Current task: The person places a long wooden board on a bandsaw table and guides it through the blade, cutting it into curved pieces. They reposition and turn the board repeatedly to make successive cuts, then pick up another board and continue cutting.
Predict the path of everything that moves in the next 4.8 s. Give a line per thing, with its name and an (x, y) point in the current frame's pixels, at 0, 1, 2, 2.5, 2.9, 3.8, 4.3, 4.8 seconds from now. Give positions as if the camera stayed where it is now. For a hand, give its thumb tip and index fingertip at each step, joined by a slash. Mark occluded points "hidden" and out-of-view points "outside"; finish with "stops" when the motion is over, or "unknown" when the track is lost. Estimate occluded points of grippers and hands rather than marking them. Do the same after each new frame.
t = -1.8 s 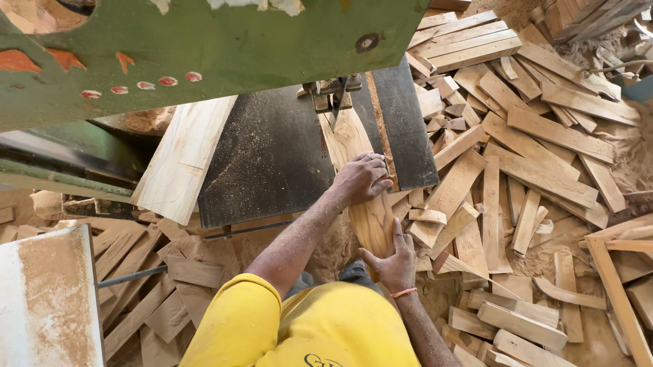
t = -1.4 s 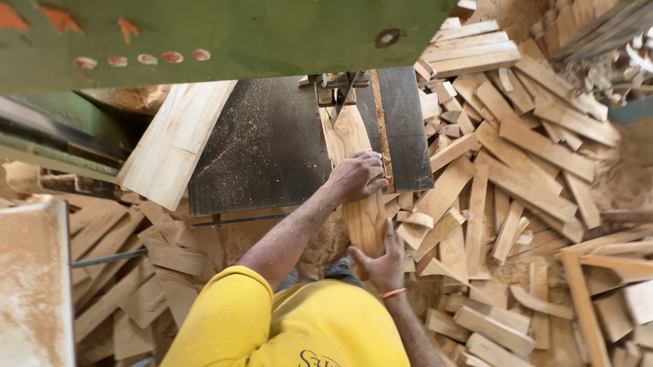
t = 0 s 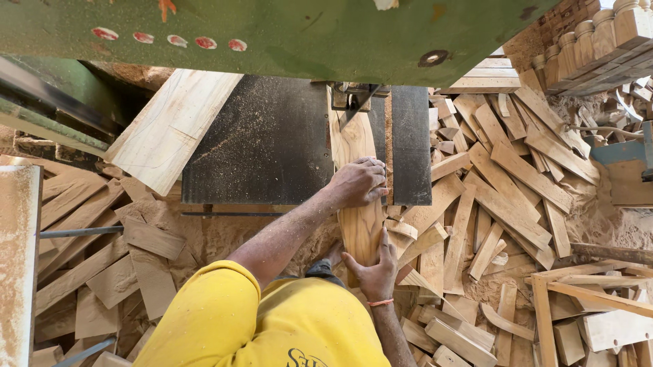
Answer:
curved-cut wooden board with dark grain: (356, 178) (363, 162) (362, 153) (362, 151) (360, 149) (363, 145) (373, 183) (371, 184)
left hand: (387, 194)/(382, 181) (396, 174)/(386, 165) (396, 164)/(385, 160) (402, 177)/(393, 162) (399, 176)/(392, 165) (398, 181)/(395, 165) (302, 273)/(300, 271) (266, 285)/(266, 279)
right hand: (344, 255)/(387, 230) (365, 239)/(401, 207) (372, 228)/(405, 201) (376, 221)/(408, 191) (376, 215)/(403, 185) (364, 212)/(397, 187) (408, 283)/(390, 269) (360, 267)/(355, 262)

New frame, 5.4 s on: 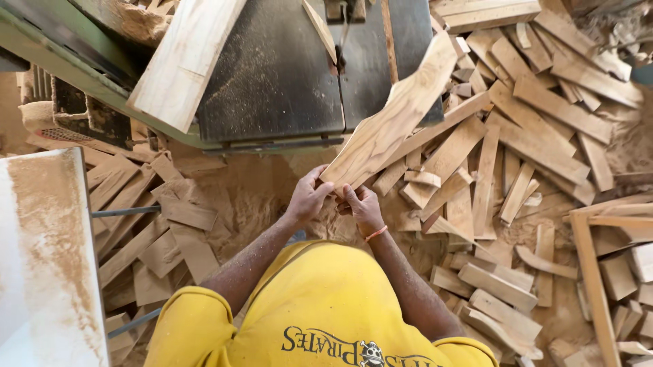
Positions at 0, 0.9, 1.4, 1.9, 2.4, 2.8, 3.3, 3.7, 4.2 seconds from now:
curved-cut wooden board with dark grain: (393, 120) (430, 80) (424, 50) (426, 48) (428, 48) (429, 50) (428, 46) (429, 50) (429, 43)
left hand: (331, 184)/(334, 167) (351, 121)/(341, 110) (348, 91)/(342, 87) (348, 88)/(343, 87) (347, 90)/(343, 88) (344, 89)/(341, 89) (343, 86)/(339, 85) (342, 89)/(338, 88) (340, 83)/(335, 80)
right hand: (345, 187)/(340, 190) (377, 126)/(377, 70) (375, 99)/(374, 45) (376, 97)/(374, 47) (375, 99)/(373, 50) (375, 100)/(371, 49) (372, 99)/(368, 47) (371, 101)/(368, 46) (368, 96)/(366, 42)

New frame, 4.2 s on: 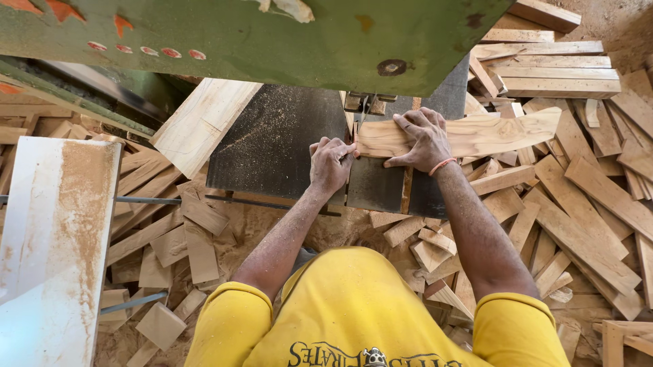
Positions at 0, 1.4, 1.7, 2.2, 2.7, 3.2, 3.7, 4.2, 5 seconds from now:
curved-cut wooden board with dark grain: (458, 136) (457, 123) (459, 120) (465, 132) (430, 210) (405, 233) (343, 318) outside hidden
left hand: (358, 152)/(355, 146) (299, 174)/(295, 174) (299, 173)/(295, 173) (303, 172)/(299, 172) (316, 213)/(313, 210) (318, 223)/(315, 235) (324, 298)/(317, 296) (347, 323)/(342, 315) (324, 329)/(322, 317)
right hand: (384, 170)/(395, 116) (385, 153)/(397, 102) (383, 150)/(398, 98) (377, 137)/(406, 87) (374, 189)/(381, 169) (336, 219)/(343, 199) (321, 304)/(315, 299) outside (347, 351)/(346, 348)

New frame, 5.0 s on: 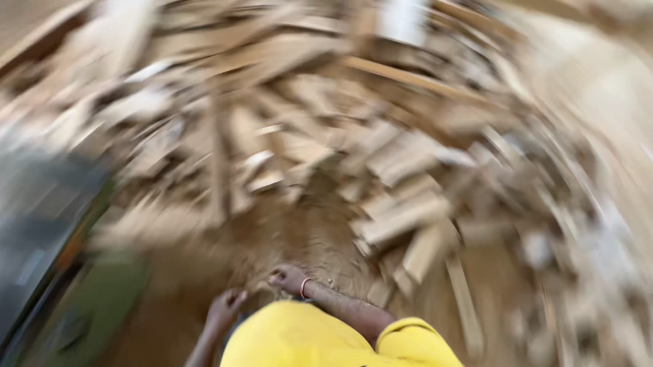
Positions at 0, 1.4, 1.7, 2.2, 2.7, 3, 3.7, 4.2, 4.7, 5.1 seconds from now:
pale wooden plank: hidden outside (79, 265) (99, 159) (14, 132) (5, 132) (6, 130) (7, 127) (5, 123) (3, 120)
left hand: (252, 286)/(249, 286) (128, 321)/(94, 317) (65, 305)/(54, 298) (51, 246)/(38, 248) (46, 229)/(40, 230) (42, 225)/(39, 228) (34, 226)/(30, 229) (33, 226)/(31, 229) (33, 228)/(30, 229) (27, 227)/(26, 228)
right hand: (276, 266)/(277, 266) (117, 285)/(124, 279) (211, 199)/(232, 205) (164, 101)/(175, 87) (117, 161)/(53, 132) (113, 160)/(53, 130) (109, 162)/(48, 131) (108, 164)/(45, 131) (103, 164)/(41, 133) (96, 165)/(30, 132)

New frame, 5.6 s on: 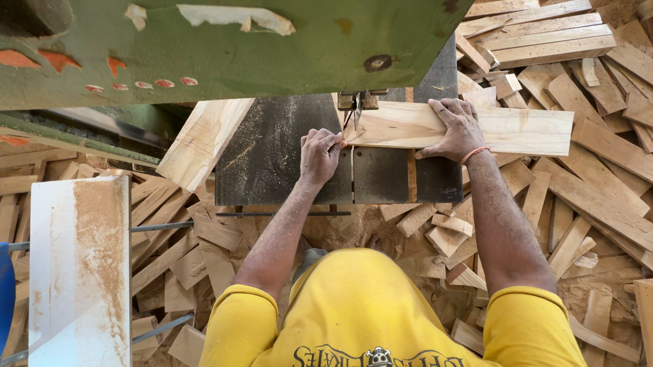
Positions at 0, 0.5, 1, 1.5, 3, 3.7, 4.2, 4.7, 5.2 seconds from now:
pale wooden plank: (457, 128) (464, 124) (442, 205) (414, 251) (384, 223) (384, 215) (385, 209) (385, 207) (386, 197)
left hand: (347, 139)/(344, 135) (325, 100)/(322, 102) (393, 224)/(395, 232) (389, 225)/(392, 231) (365, 200)/(355, 171) (365, 192)/(354, 164) (366, 184)/(356, 157) (366, 180)/(356, 153) (366, 174)/(351, 154)
right hand: (413, 159)/(427, 96) (407, 151)/(431, 85) (399, 215)/(429, 168) (443, 306)/(449, 297) (402, 303)/(414, 281) (404, 294)/(416, 273) (407, 285)/(418, 263) (368, 298)/(417, 271) (374, 278)/(417, 260)

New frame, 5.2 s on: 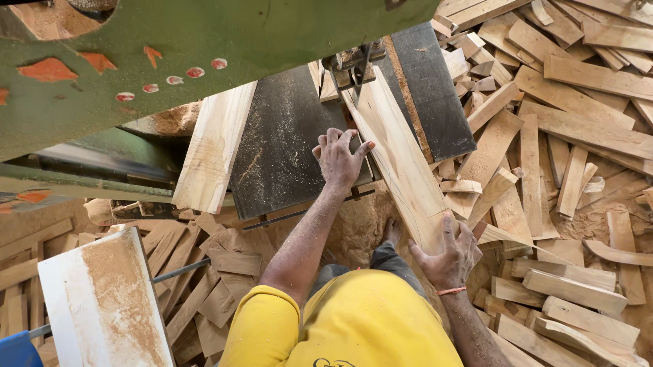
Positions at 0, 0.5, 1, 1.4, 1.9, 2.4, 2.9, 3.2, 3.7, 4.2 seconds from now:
pale wooden plank: (400, 163) (403, 159) (404, 147) (402, 140) (402, 137) (402, 143) (385, 143) stops
left hand: (375, 146)/(353, 134) (374, 138)/(355, 145) (376, 130)/(356, 141) (391, 148)/(362, 158) (386, 142)/(361, 153) (384, 146)/(362, 149) (371, 148)/(361, 140) (368, 145)/(360, 138) (367, 147)/(358, 139) (366, 152)/(359, 145)
right hand: (411, 245)/(448, 215) (417, 234)/(450, 201) (423, 221)/(452, 187) (427, 214)/(455, 178) (426, 210)/(452, 172) (423, 223)/(446, 186) (400, 219)/(419, 189) (395, 218)/(416, 188) (393, 210)/(413, 182) (388, 213)/(412, 183)

